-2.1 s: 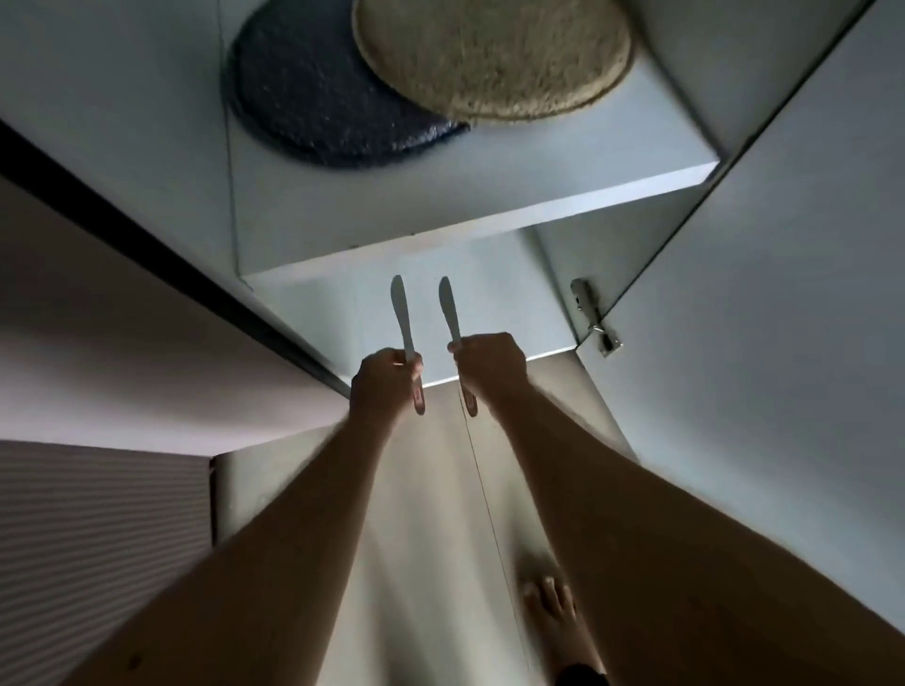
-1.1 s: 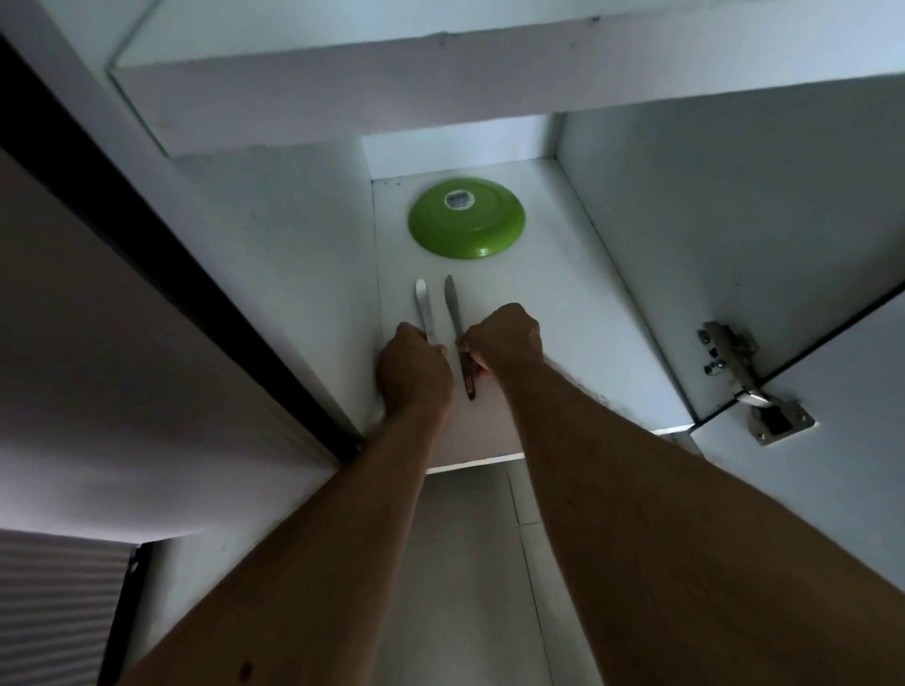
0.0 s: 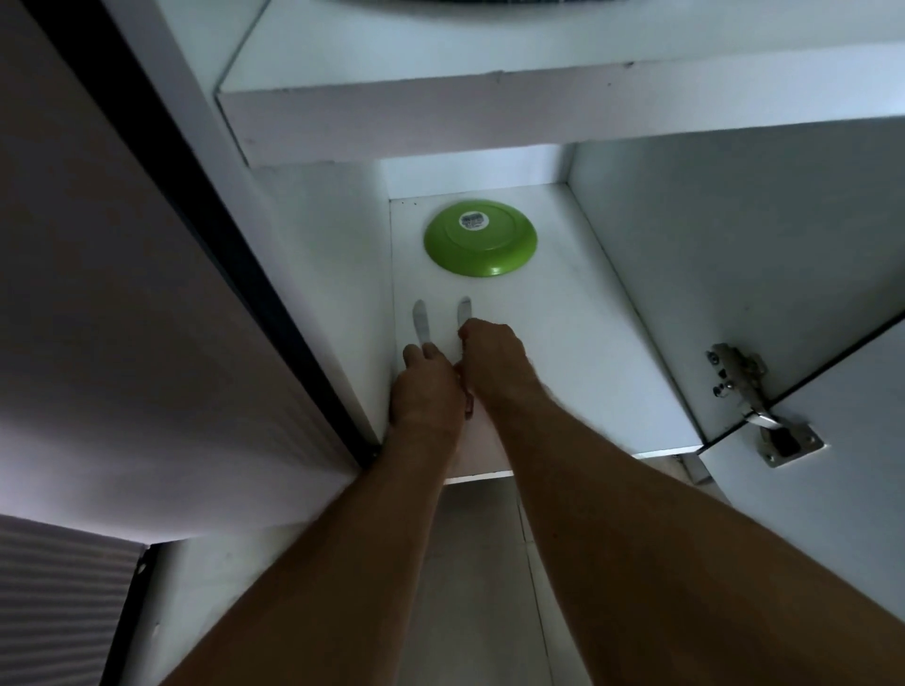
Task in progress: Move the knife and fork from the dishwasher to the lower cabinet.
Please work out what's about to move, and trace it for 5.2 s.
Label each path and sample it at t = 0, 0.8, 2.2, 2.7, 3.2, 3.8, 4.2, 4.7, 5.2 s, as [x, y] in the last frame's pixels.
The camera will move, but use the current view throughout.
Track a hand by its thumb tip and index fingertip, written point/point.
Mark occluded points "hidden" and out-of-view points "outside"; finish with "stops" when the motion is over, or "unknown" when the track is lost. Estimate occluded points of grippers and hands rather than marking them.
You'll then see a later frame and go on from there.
steel table knife: [426, 345] [416, 342] hidden hidden [445, 354] stops
steel table knife: [464, 351] [447, 340] hidden hidden [462, 351] stops
right hand: [463, 356]/[468, 337] [450, 356]/[456, 362] unknown

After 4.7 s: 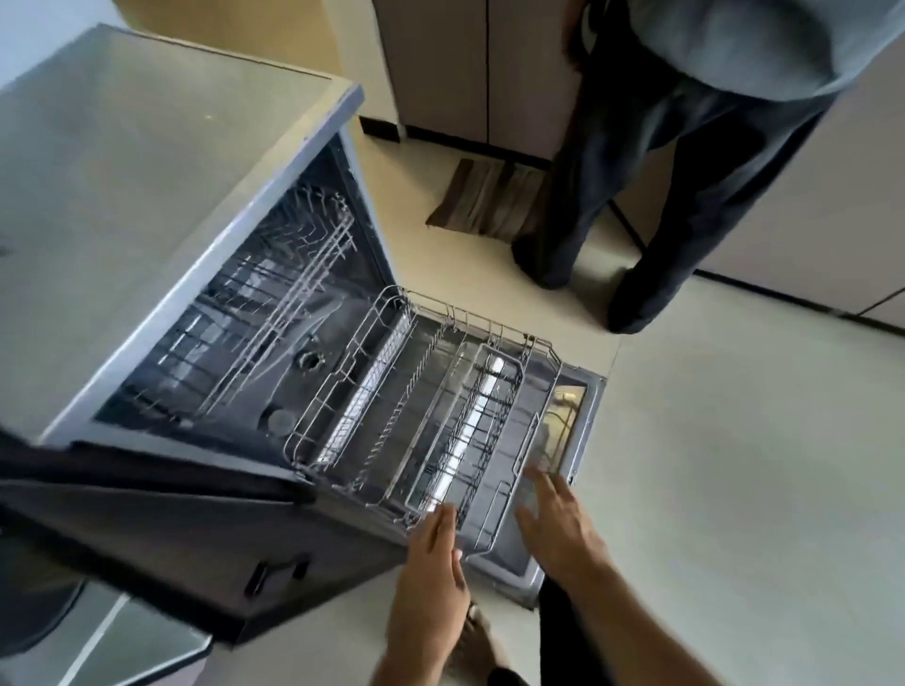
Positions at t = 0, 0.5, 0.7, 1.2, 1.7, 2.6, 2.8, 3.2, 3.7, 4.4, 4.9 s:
steel fork: hidden hidden hidden hidden [430, 420] [259, 463] [211, 528] outside outside outside outside
steel fork: hidden hidden hidden hidden [484, 393] [385, 407] [334, 418] [343, 580] outside outside outside
left hand: [455, 545]/[451, 499] [450, 502]/[448, 474] [449, 495]/[447, 476] [449, 466]/[448, 463] [430, 434]/[435, 424] [279, 457]/[297, 508] [238, 509]/[245, 578] outside outside outside outside
right hand: [515, 508]/[524, 466] [482, 468]/[494, 449] [480, 434]/[487, 425] [500, 412]/[496, 414] [478, 397]/[478, 403] [382, 413]/[386, 429] [344, 424]/[355, 454] [372, 585]/[378, 637] outside outside outside

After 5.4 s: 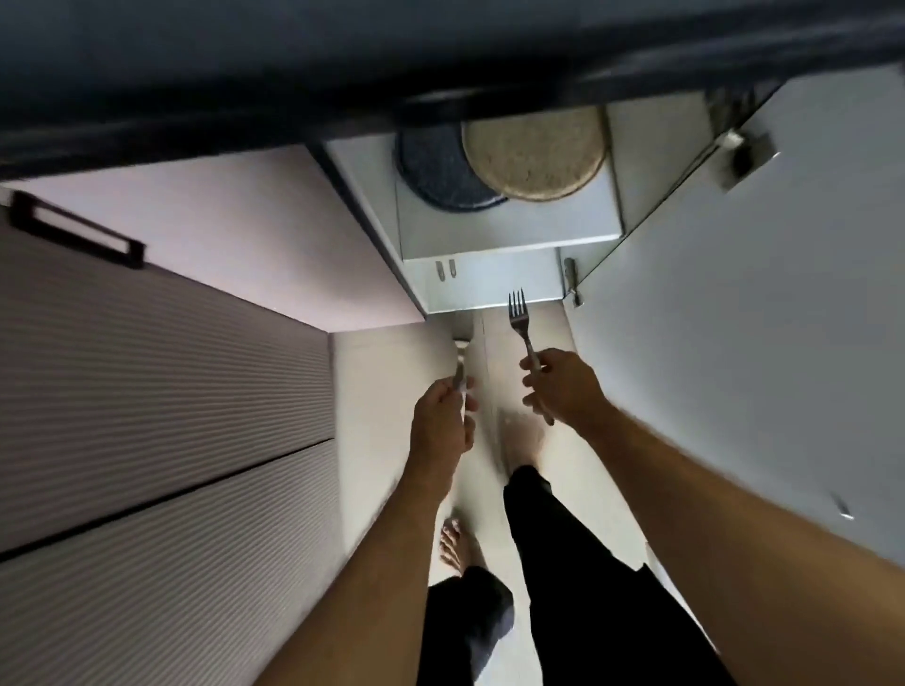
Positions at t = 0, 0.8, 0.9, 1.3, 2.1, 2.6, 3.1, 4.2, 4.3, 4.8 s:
steel fork: [460, 375] [485, 269] [487, 263] [509, 245] [517, 247] [519, 247] [521, 245] [532, 259] stops
steel fork: [532, 356] [521, 251] [520, 250] [531, 245] [538, 243] [539, 241] [541, 238] [546, 256] stops
left hand: [458, 387]/[477, 389] [486, 277]/[488, 281] [490, 270]/[490, 279] [509, 253]/[510, 249] [514, 259]/[513, 245] [521, 273]/[511, 264] [528, 272]/[519, 256] [493, 288]/[497, 267] [500, 293]/[507, 270] [622, 204]/[786, 54]
right hand: [534, 374]/[521, 371] [521, 263]/[522, 260] [521, 261]/[522, 259] [530, 258]/[533, 261] [536, 250]/[541, 260] [534, 250]/[541, 258] [537, 250]/[541, 255] [555, 300]/[550, 276] [563, 302]/[558, 271] [860, 175]/[826, 68]

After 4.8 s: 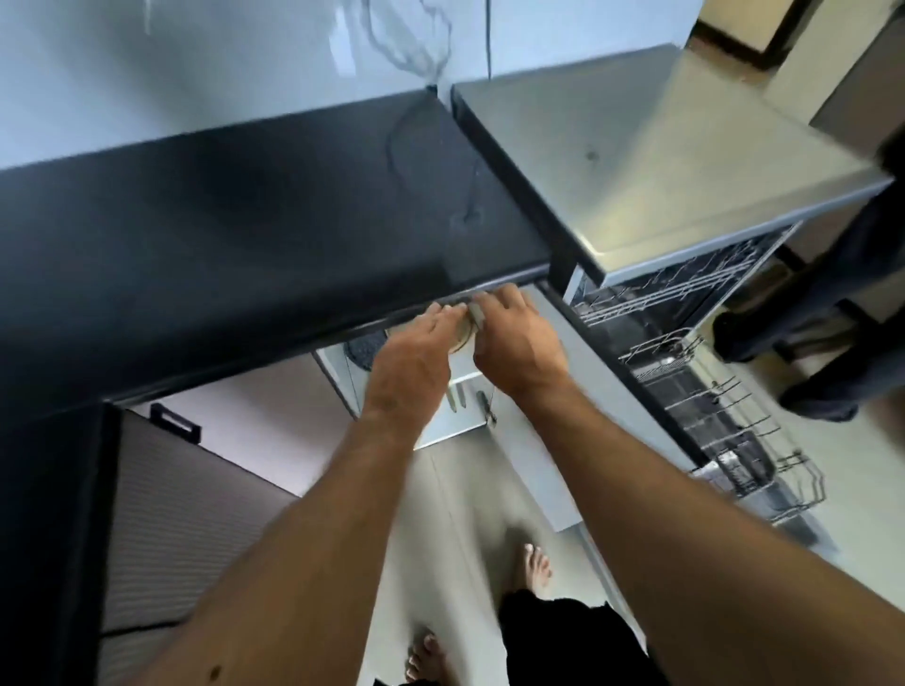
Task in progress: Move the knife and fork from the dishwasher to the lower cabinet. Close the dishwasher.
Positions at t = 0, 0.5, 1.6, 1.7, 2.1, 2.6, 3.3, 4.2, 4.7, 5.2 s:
pale pink cabinet door: [587, 389] [587, 389] [478, 420] [452, 414] [428, 386] [419, 386] [439, 378] [435, 387] stops
left hand: [430, 348]/[454, 309] [418, 372]/[442, 297] [438, 442]/[440, 446] [408, 438]/[407, 441] [370, 420]/[363, 395] [373, 398]/[350, 339] [379, 380]/[360, 326] [531, 459]/[530, 410] [620, 629]/[623, 536] [727, 675]/[722, 574]
right hand: [489, 329]/[474, 306] [606, 326]/[588, 292] [458, 392]/[473, 390] [432, 379]/[448, 379] [420, 348]/[416, 336] [388, 335]/[396, 319] [462, 327]/[452, 319] [646, 417]/[620, 388] [771, 540]/[732, 498] outside/[851, 516]

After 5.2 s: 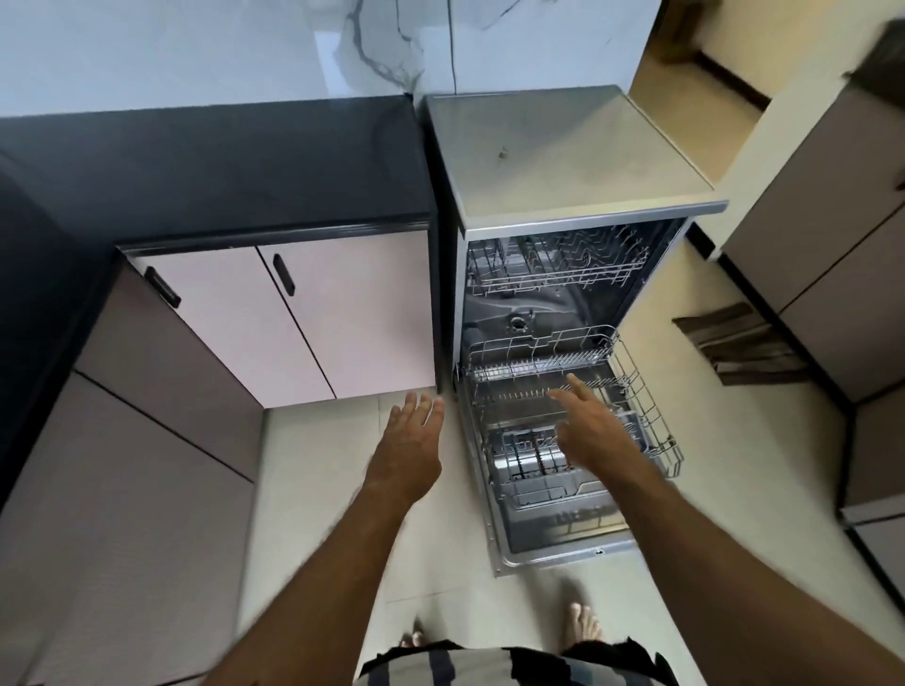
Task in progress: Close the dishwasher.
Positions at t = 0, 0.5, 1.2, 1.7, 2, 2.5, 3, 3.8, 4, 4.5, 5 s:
wire lower dishwasher rack: [566, 417] [566, 417] [566, 417] [566, 417] [561, 414] [555, 390] [538, 339] [531, 313] stops
left hand: [417, 445]/[437, 392] [569, 457]/[551, 428] [617, 498]/[588, 469] [593, 512]/[571, 501] [586, 490]/[572, 480] [572, 443]/[570, 438] [542, 373]/[534, 365] [532, 359]/[523, 350] [533, 358]/[524, 349] [537, 362]/[529, 353] [551, 419]/[543, 414]
right hand: [569, 427]/[551, 387] [675, 443]/[645, 406] [640, 482]/[626, 461] [623, 488]/[603, 464] [604, 484]/[592, 483] [585, 452]/[584, 457] [559, 380]/[559, 383] [540, 327]/[543, 325] [547, 318]/[547, 315] [554, 336]/[544, 325] [579, 403]/[569, 392]

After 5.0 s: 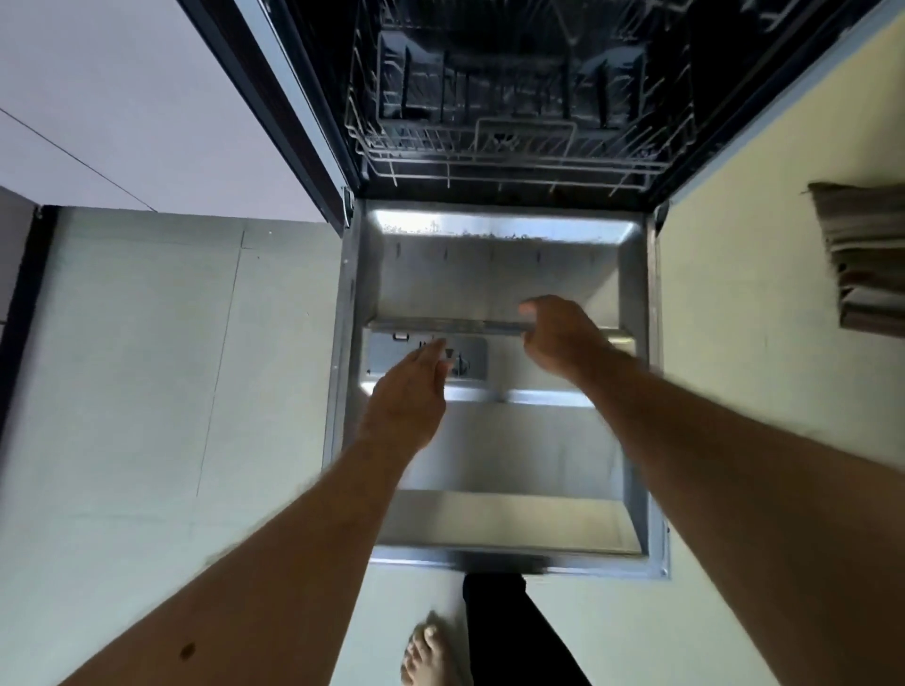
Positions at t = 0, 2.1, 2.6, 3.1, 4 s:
stainless steel dishwasher door: [498, 389] [501, 367] [540, 324] [577, 122] [631, 1]
right hand: [531, 330]/[525, 298] [506, 605]/[512, 581] [810, 638]/[778, 524] outside outside

